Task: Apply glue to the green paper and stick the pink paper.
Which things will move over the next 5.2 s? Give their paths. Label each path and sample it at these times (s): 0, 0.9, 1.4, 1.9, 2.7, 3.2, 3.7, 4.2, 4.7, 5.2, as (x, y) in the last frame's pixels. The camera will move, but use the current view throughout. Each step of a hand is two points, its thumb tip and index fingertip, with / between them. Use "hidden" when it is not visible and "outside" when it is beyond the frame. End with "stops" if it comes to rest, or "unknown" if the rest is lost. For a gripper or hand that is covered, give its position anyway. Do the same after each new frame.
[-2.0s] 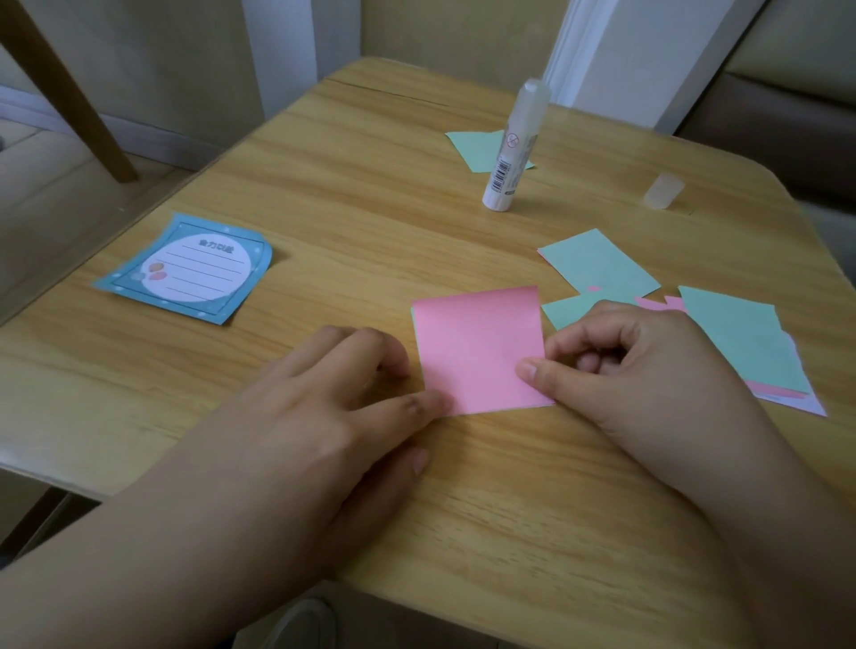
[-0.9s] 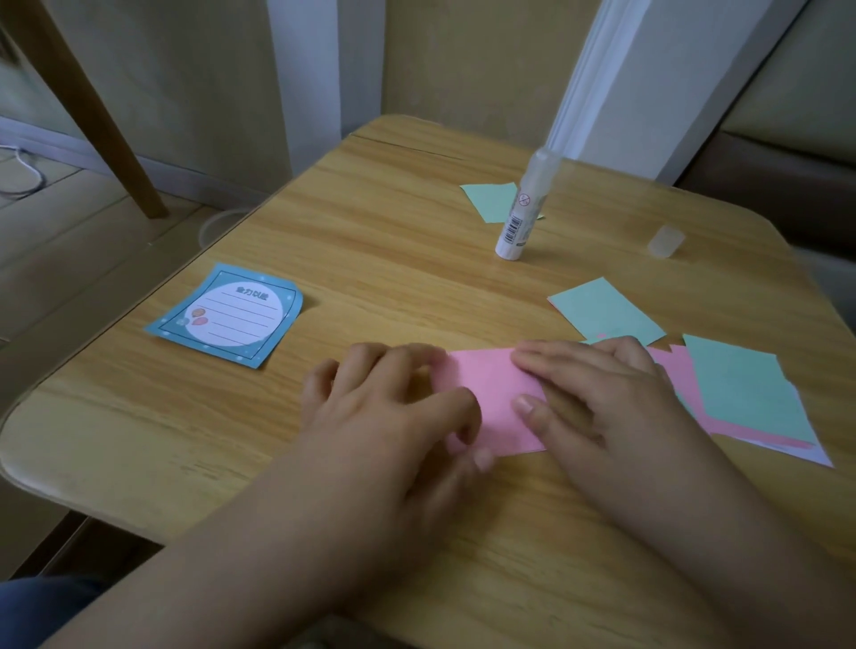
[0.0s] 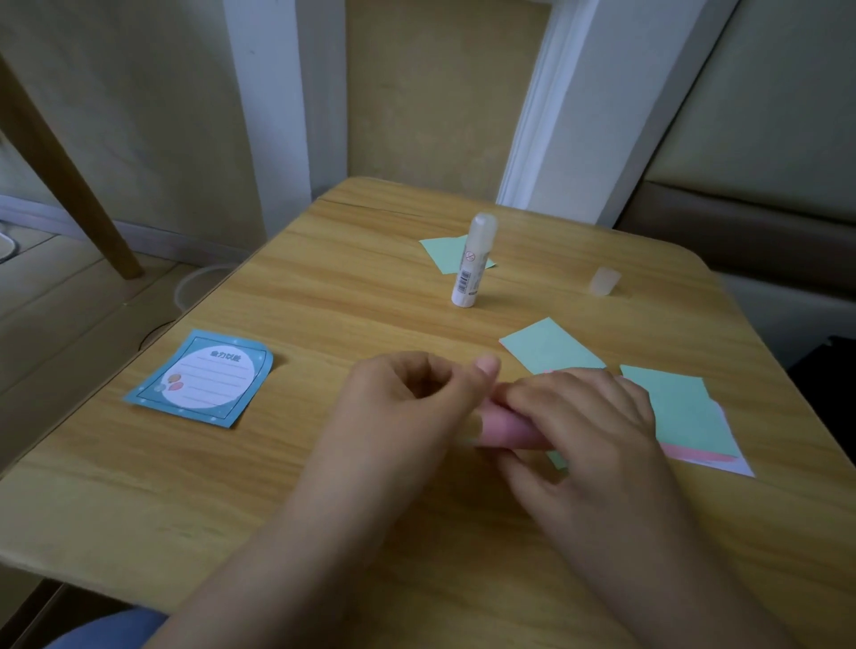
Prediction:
pink paper square with green backing: (508, 426) (549, 405) (546, 407) (546, 408) (549, 408) (561, 404) (571, 400) (560, 409) stops
left hand: (515, 349)/(497, 392) (509, 364)/(534, 397) (509, 350)/(525, 381) (514, 349)/(519, 393) (502, 354)/(517, 391) (537, 369)/(537, 378) (563, 404)/(546, 407) (531, 364)/(539, 372) (530, 364)/(533, 374) (529, 365)/(529, 377)
right hand: (492, 443)/(489, 398) (579, 374)/(540, 373) (569, 374)/(542, 375) (567, 377)/(540, 379) (572, 376)/(544, 374) (583, 357)/(562, 373) (601, 370)/(578, 375) (583, 356)/(574, 370) (597, 366)/(569, 374) (590, 369)/(563, 375)

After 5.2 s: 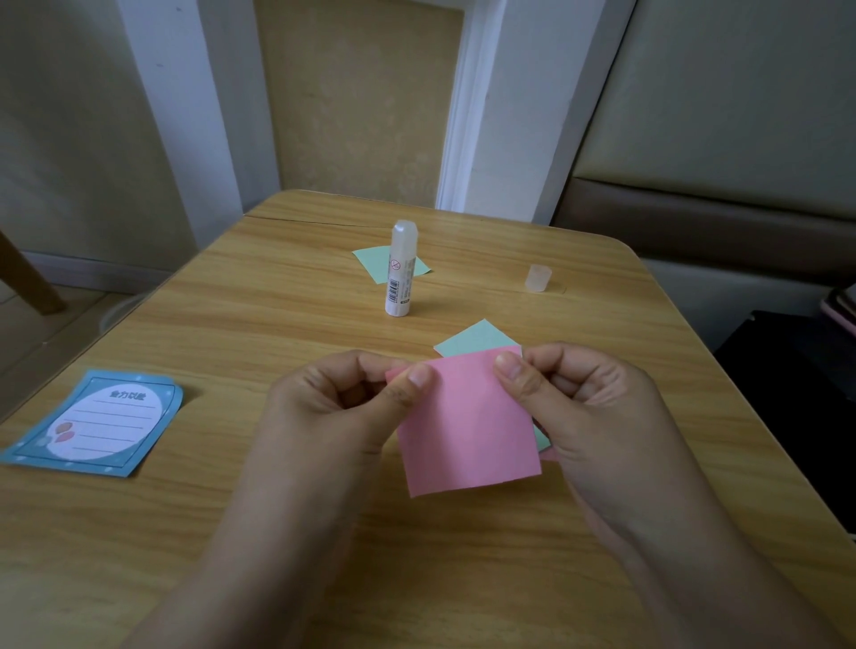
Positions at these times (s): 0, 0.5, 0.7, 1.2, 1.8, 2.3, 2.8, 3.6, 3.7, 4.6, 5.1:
pink paper square with green backing: (465, 423) (472, 454) (470, 442) (466, 445) (469, 454) (471, 456) (473, 456) (472, 459) (465, 466) (472, 418) (458, 412)
left hand: (433, 377)/(439, 389) (459, 389)/(474, 388) (477, 379)/(458, 405) (439, 381)/(444, 420) (446, 379)/(456, 390) (435, 373)/(454, 393) (447, 373)/(462, 396) (464, 402)/(460, 417) (471, 416)/(469, 431) (448, 391)/(456, 414) (430, 378)/(442, 409)
right hand: (494, 376)/(477, 382) (449, 419)/(458, 424) (472, 394)/(469, 401) (470, 399)/(466, 416) (471, 410)/(466, 430) (467, 411)/(461, 420) (454, 413)/(454, 411) (483, 398)/(472, 400) (462, 412)/(458, 404) (494, 385)/(472, 392) (459, 413)/(442, 408)

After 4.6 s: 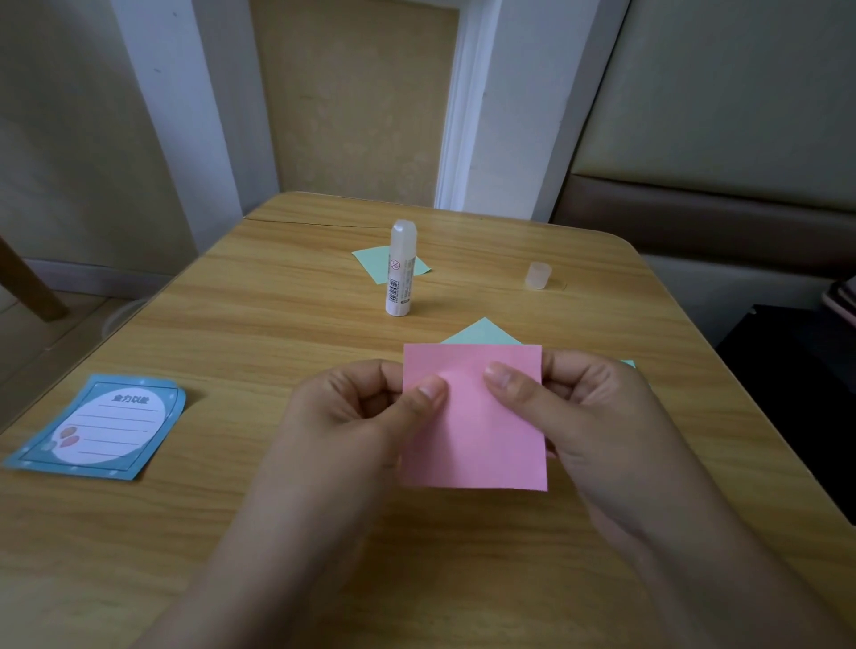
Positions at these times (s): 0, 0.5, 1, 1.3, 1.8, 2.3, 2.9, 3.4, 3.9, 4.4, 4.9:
pink paper square with green backing: (473, 416) (460, 410) (449, 397) (452, 388) (440, 391) (414, 444) (390, 466) (385, 462) (390, 469) (397, 466) (413, 471)
left hand: (450, 389)/(458, 412) (431, 377)/(444, 408) (418, 372)/(428, 405) (475, 402)/(462, 417) (442, 415)/(442, 444) (367, 455)/(369, 441) (376, 505)/(378, 508) (374, 512)/(372, 463) (325, 478)/(368, 451) (357, 532)/(380, 519) (355, 502)/(367, 471)
right hand: (495, 382)/(474, 390) (461, 411)/(444, 406) (486, 387)/(486, 424) (473, 419)/(455, 407) (492, 401)/(508, 453) (442, 425)/(477, 467) (407, 455)/(369, 414) (390, 468)/(355, 434) (388, 478)/(355, 447) (404, 459)/(369, 418) (452, 439)/(415, 415)

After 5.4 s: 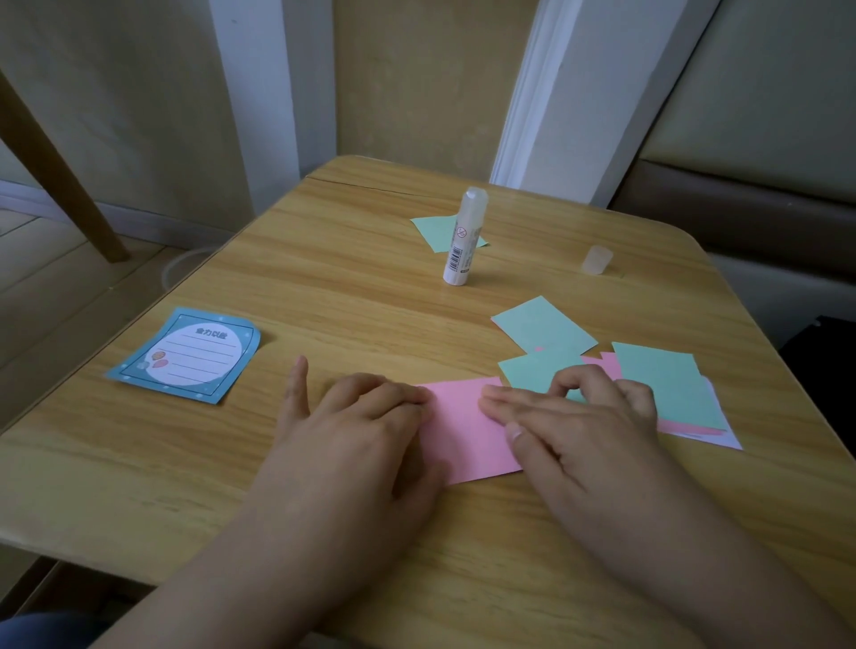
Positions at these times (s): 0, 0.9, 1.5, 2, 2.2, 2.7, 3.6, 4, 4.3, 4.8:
pink paper square with green backing: (465, 430) (474, 433) (477, 436) (469, 436) (469, 433) (469, 435) (464, 435) (439, 425) (461, 431) (456, 429)
left hand: (438, 472)/(429, 436) (438, 467)/(435, 418) (435, 474)/(444, 391) (435, 473)/(443, 397) (441, 472)/(446, 402) (441, 472)/(441, 396) (400, 435)/(422, 424) (421, 463)/(439, 449) (420, 444)/(443, 446) (419, 430)/(444, 409)
right hand: (512, 421)/(465, 399) (541, 484)/(491, 458) (578, 455)/(511, 416) (556, 477)/(501, 465) (482, 489)/(437, 466) (490, 416)/(476, 367) (464, 493)/(473, 472) (458, 430)/(421, 387) (513, 429)/(465, 398) (491, 474)/(448, 448)

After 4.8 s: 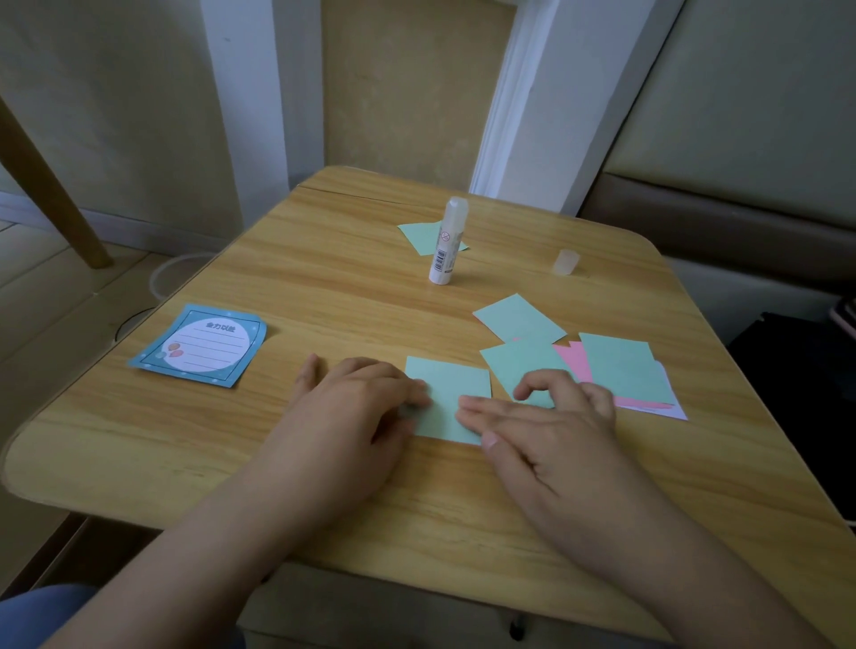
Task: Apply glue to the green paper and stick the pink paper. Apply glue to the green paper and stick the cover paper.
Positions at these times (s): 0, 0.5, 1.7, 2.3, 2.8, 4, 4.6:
pink paper square with green backing: (447, 399) (497, 380) (517, 344) stops
green paper square: (424, 238) (424, 238) (425, 235) (493, 207) (456, 386) (420, 381) (410, 377)
glue stick: (448, 241) (448, 241) (448, 241) (448, 241) (448, 241) (458, 230) (461, 340)
left hand: (413, 407)/(434, 391) (422, 427)/(440, 403) (400, 282)/(405, 264) (399, 283)/(402, 269) (390, 341)/(393, 346) (407, 454)/(397, 427) (386, 435)/(376, 418)
right hand: (477, 436)/(439, 422) (519, 411)/(502, 415) (424, 248)/(442, 231) (485, 234)/(492, 237) (475, 379)/(508, 402) (445, 245)/(443, 249) (466, 344)/(457, 378)

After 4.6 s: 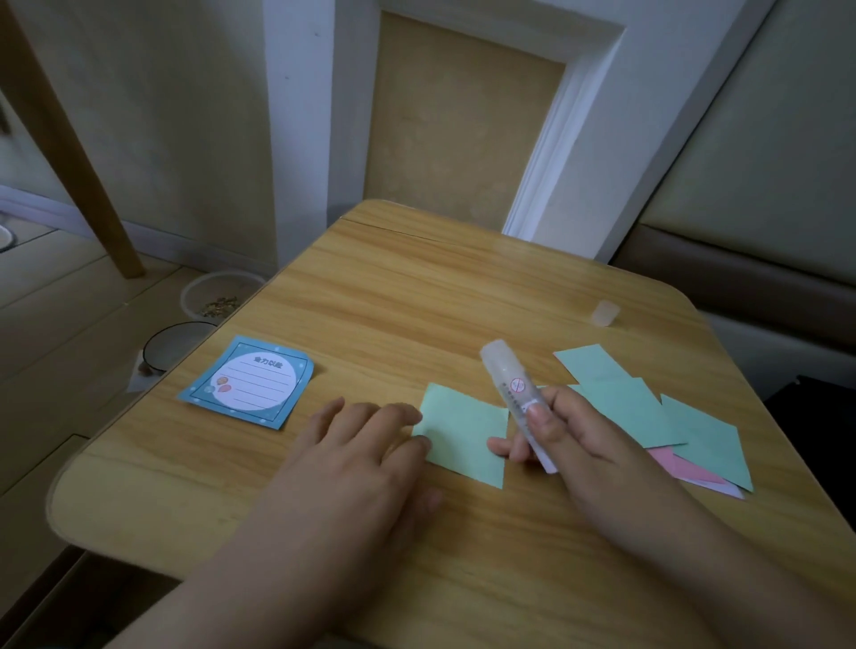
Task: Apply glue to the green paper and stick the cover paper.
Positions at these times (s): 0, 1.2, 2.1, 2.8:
green paper square: (461, 434) (482, 457) stops
glue stick: (520, 401) (461, 383) (496, 395) (547, 402)
left hand: (437, 496)/(420, 472) (474, 539)/(453, 510) (470, 560)/(453, 528) (474, 561)/(449, 532)
right hand: (529, 408)/(511, 439) (440, 369)/(465, 391) (477, 372)/(491, 405) (529, 380)/(537, 406)

